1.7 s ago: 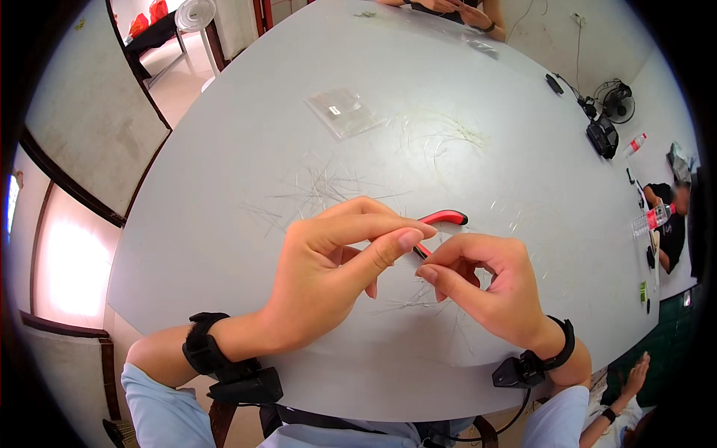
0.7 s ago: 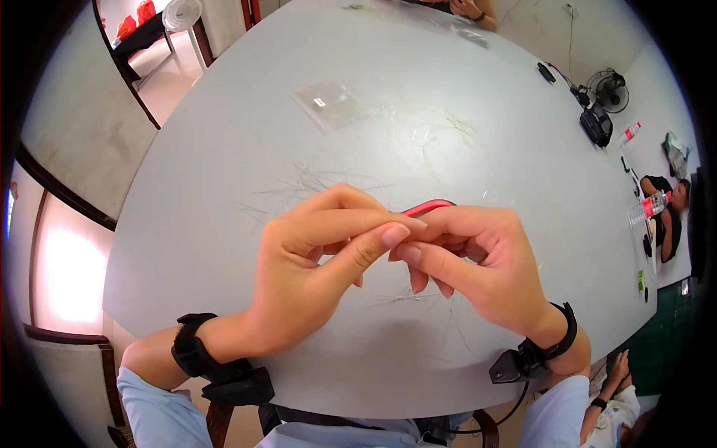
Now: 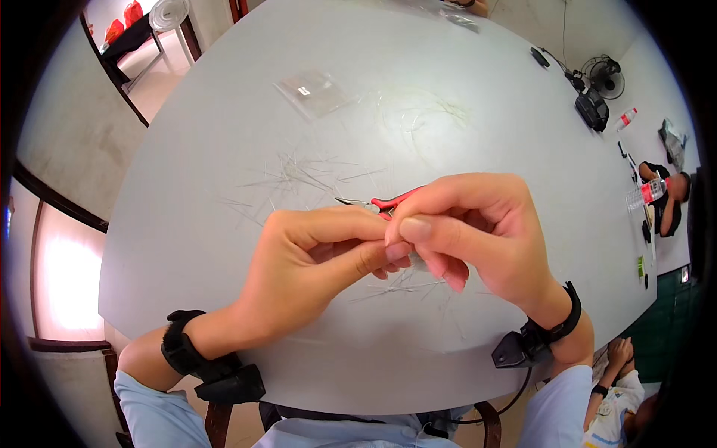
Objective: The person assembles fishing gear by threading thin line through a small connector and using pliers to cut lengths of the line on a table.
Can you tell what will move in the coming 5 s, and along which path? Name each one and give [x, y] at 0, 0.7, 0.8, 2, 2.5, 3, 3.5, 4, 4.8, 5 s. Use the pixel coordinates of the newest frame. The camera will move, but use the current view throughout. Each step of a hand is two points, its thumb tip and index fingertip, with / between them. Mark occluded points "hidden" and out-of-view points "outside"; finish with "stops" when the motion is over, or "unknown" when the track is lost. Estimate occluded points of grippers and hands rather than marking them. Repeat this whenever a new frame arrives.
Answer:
thin clear fishing line: [394, 237] [393, 233] [414, 225] [447, 207] [456, 204] [400, 228] [431, 259] [437, 253] [458, 237] [456, 247]
left hand: [389, 255]/[408, 241] [397, 245]/[419, 238] [396, 241]/[416, 239] [370, 239]/[376, 240] [365, 241]/[377, 238] [379, 231]/[387, 230] [414, 263]/[421, 260] [410, 257]/[425, 254] [441, 321]/[444, 312] [417, 237]/[421, 241]
right hand: [417, 224]/[396, 233] [418, 216]/[399, 228] [442, 192]/[423, 220] [521, 164]/[518, 185] [519, 172]/[522, 190] [532, 160]/[517, 155] [444, 267]/[440, 257] [460, 255]/[453, 255] [468, 233]/[465, 239] [471, 242]/[467, 248]

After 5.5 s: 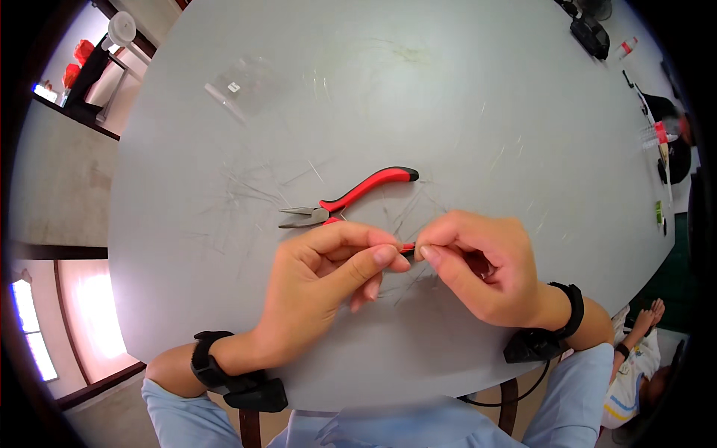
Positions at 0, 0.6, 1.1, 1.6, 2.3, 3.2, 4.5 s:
thin clear fishing line: [410, 251] [410, 252] [411, 259] [417, 256] [417, 253] [416, 259] [437, 280]
left hand: [380, 244]/[391, 249] [382, 247]/[395, 249] [391, 261]/[398, 263] [390, 259]/[397, 263] [387, 256]/[401, 252] [394, 262]/[401, 258] [404, 315]/[438, 288]
right hand: [435, 251]/[431, 258] [439, 251]/[436, 261] [434, 259]/[432, 266] [444, 257]/[444, 265] [446, 260]/[444, 268] [443, 265]/[446, 270] [432, 285]/[432, 301]

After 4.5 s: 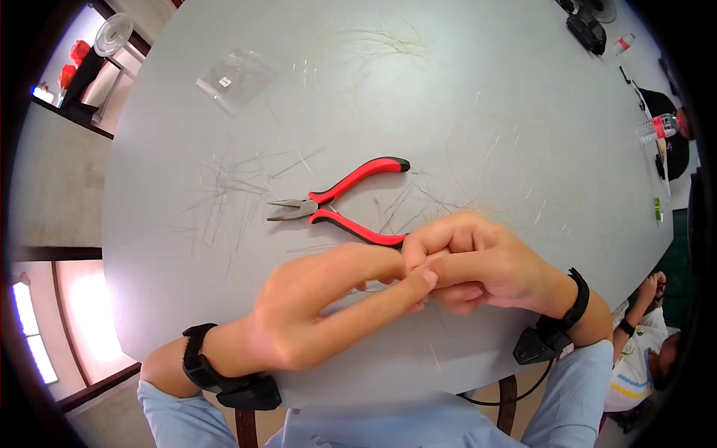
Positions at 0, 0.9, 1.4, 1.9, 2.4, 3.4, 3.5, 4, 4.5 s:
red and black pliers: [328, 206] [328, 206] [328, 206] [322, 198] [416, 117] [370, 221] [379, 204] [397, 187] [399, 166]
thin clear fishing line: [426, 269] [407, 291] [376, 242] [324, 229] [295, 218] [316, 228] [323, 235] [322, 241] [313, 237]
left hand: [393, 306]/[427, 277] [385, 298]/[394, 295] [339, 245]/[349, 248] [307, 235]/[309, 242] [279, 222]/[292, 233] [301, 230]/[310, 247] [309, 236]/[316, 253] [308, 246]/[317, 267] [300, 245]/[306, 265]
right hand: [421, 273]/[421, 291] [416, 289]/[411, 314] [416, 198]/[421, 198] [366, 216]/[372, 204] [508, 105]/[392, 113] [418, 248]/[452, 236] [423, 229]/[445, 228] [439, 205]/[449, 218] [434, 179]/[446, 200]

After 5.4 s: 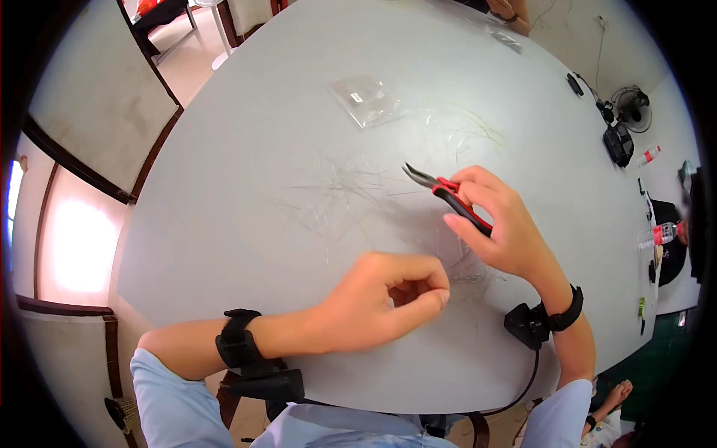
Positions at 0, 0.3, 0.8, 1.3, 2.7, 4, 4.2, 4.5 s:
red and black pliers: [448, 193] [456, 216] stops
thin clear fishing line: [449, 293] [441, 278] [441, 294] [447, 287] [478, 218] [483, 261] [481, 275] [471, 294]
left hand: [436, 299]/[432, 310] [431, 280]/[427, 298] [429, 289]/[426, 307] [430, 285]/[425, 308] [415, 241]/[423, 249] [428, 258]/[433, 270] [445, 273]/[451, 278] [456, 279]/[457, 283]
right hand: [452, 219]/[470, 213] [460, 246]/[468, 232] [457, 292]/[457, 284] [469, 279]/[468, 281] [541, 200]/[542, 194] [538, 256]/[538, 256] [517, 276]/[517, 273] [487, 316]/[488, 310]

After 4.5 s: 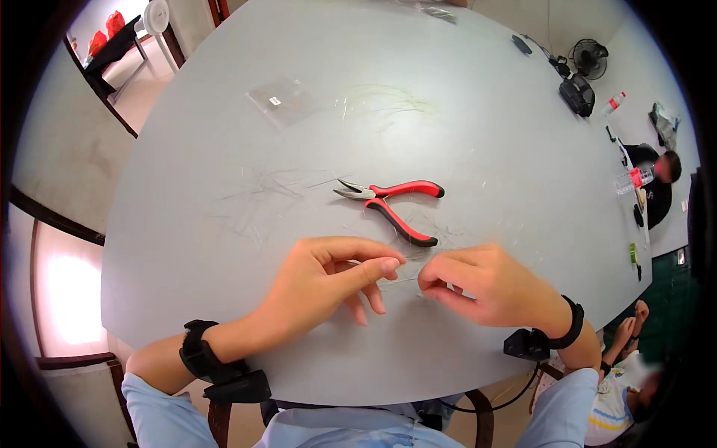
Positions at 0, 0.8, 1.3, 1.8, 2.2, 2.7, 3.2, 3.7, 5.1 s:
thin clear fishing line: [411, 272] [441, 219] [434, 204] [441, 193] [484, 204] [391, 239] [388, 264] [384, 239] [396, 234]
left hand: [386, 259]/[395, 263] [346, 235]/[353, 246] [311, 213]/[322, 226] [286, 205]/[302, 216] [329, 237]/[353, 235] [365, 255]/[385, 220] [347, 234]/[379, 229] [340, 228]/[364, 216] [378, 268]/[387, 245]
right hand: [437, 293]/[435, 286] [521, 203]/[515, 199] [545, 194]/[542, 192] [555, 174]/[550, 167] [503, 189]/[488, 187] [418, 234]/[406, 227] [402, 270]/[400, 267] [399, 243]/[390, 245] [414, 216]/[404, 216]

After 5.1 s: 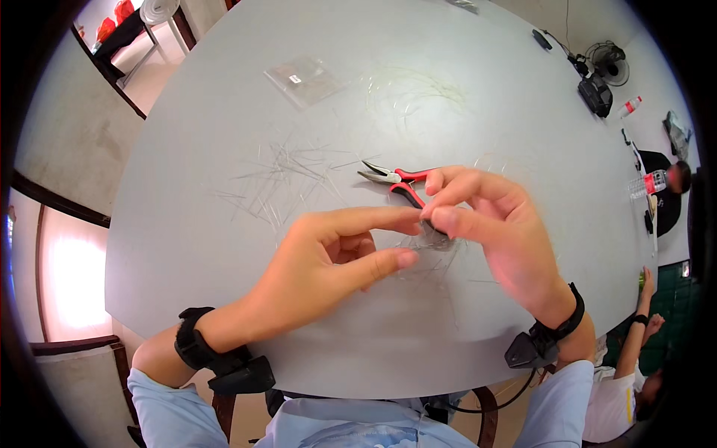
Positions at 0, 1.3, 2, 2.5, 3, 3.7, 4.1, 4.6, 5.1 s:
thin clear fishing line: [426, 220] [527, 155] [424, 174] [399, 236] [400, 248] [406, 221] [397, 234] [396, 236] [403, 240]
left hand: [405, 255]/[414, 231] [374, 230]/[389, 225] [397, 278]/[411, 264] [370, 210]/[389, 210] [382, 215]/[392, 228] [369, 212]/[381, 218] [378, 228]/[392, 227] [379, 232]/[392, 229] [384, 253]/[392, 244]
right hand: [446, 201]/[435, 201] [548, 134]/[537, 139] [469, 150]/[448, 164] [418, 248]/[414, 251] [420, 264]/[416, 262] [430, 232]/[435, 230] [411, 242]/[414, 240] [401, 249]/[397, 246] [415, 239]/[415, 230]

